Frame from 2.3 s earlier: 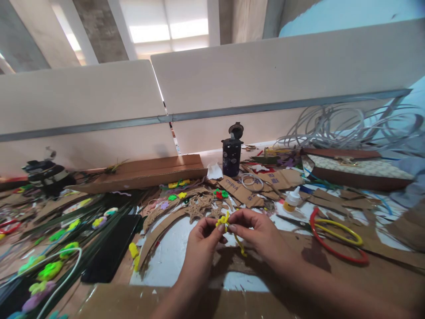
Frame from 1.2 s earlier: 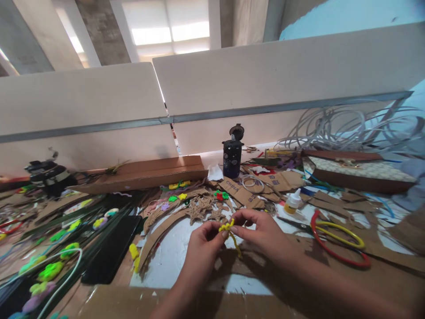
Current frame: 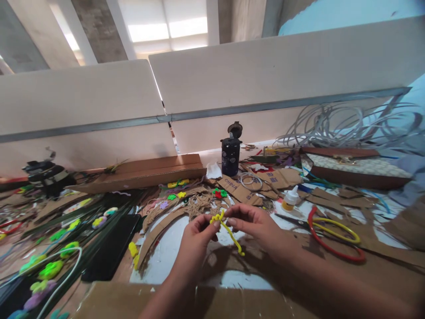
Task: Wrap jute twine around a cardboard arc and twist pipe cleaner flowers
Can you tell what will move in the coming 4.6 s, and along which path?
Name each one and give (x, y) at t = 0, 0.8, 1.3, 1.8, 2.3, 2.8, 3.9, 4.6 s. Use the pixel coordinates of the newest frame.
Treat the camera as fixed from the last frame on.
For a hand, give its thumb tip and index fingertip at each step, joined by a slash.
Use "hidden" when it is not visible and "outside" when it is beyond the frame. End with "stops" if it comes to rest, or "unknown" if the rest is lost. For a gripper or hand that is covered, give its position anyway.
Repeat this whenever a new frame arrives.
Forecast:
yellow pipe cleaner flower: (218, 219) (207, 214) (208, 214) (214, 216) (215, 221) (219, 225) (215, 222) (219, 226)
scissors with red and yellow handles: (322, 230) (322, 230) (339, 227) (353, 224) (289, 255) (270, 255) (269, 244) (297, 227)
left hand: (223, 222)/(219, 226) (212, 219)/(208, 219) (214, 221)/(208, 218) (216, 222)/(212, 224) (219, 228)/(215, 230) (224, 232)/(220, 233) (218, 227)/(215, 229) (224, 231)/(218, 234)
right hand: (227, 222)/(225, 219) (244, 219)/(238, 216) unknown

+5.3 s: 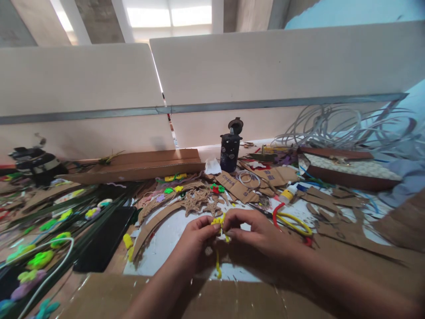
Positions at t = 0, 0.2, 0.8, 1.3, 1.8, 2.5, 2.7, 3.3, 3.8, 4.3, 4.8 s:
left hand: (223, 227)/(218, 229) (223, 225)/(219, 224) (225, 225)/(221, 226) (224, 227)/(220, 226) (227, 227)/(221, 226) (225, 223)/(223, 224) (226, 224)/(221, 225) (232, 228)/(226, 226) (230, 232)/(224, 221) (230, 232)/(222, 220) (230, 231)/(221, 223)
right hand: (227, 234)/(226, 234) (225, 233)/(228, 229) (230, 234)/(230, 238) (231, 227)/(221, 224) (232, 225)/(226, 225) (229, 221)/(229, 223) (235, 219)/(224, 215) (232, 225)/(228, 229) (229, 227)/(230, 228) (233, 228)/(228, 230) (231, 230)/(225, 232)

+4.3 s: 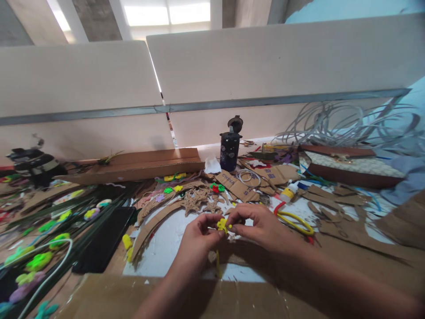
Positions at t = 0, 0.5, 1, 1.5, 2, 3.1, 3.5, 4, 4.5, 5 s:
left hand: (229, 232)/(222, 220) (230, 231)/(221, 223) (232, 233)/(223, 225) (230, 234)/(225, 225) (229, 233)/(222, 223) (232, 232)/(220, 230) (235, 228)/(224, 232) stops

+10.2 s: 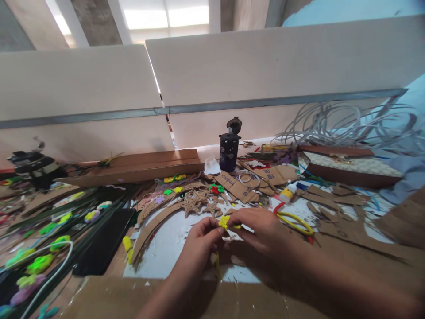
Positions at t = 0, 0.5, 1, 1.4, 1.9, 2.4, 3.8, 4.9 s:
right hand: (231, 235)/(230, 235) (228, 236)/(234, 236) (234, 229)/(233, 233) (230, 228)/(232, 234) (231, 228)/(233, 234) (229, 239)/(233, 236) (236, 227)/(234, 232) (232, 226)/(227, 221)

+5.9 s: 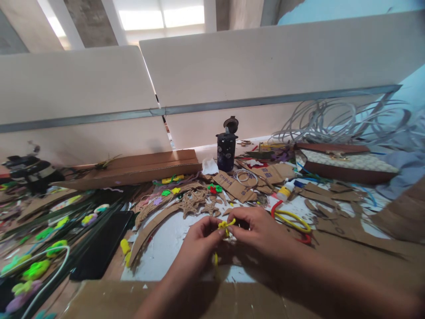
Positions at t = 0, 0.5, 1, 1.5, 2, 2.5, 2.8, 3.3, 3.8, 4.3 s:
right hand: (231, 227)/(233, 235) (228, 227)/(226, 231) (226, 227)/(224, 227) (224, 222)/(229, 226) (226, 217)/(228, 220) (227, 222)/(226, 228) (227, 224)/(224, 229) (223, 233)/(223, 228) (228, 223)/(223, 229) (228, 224)/(227, 230)

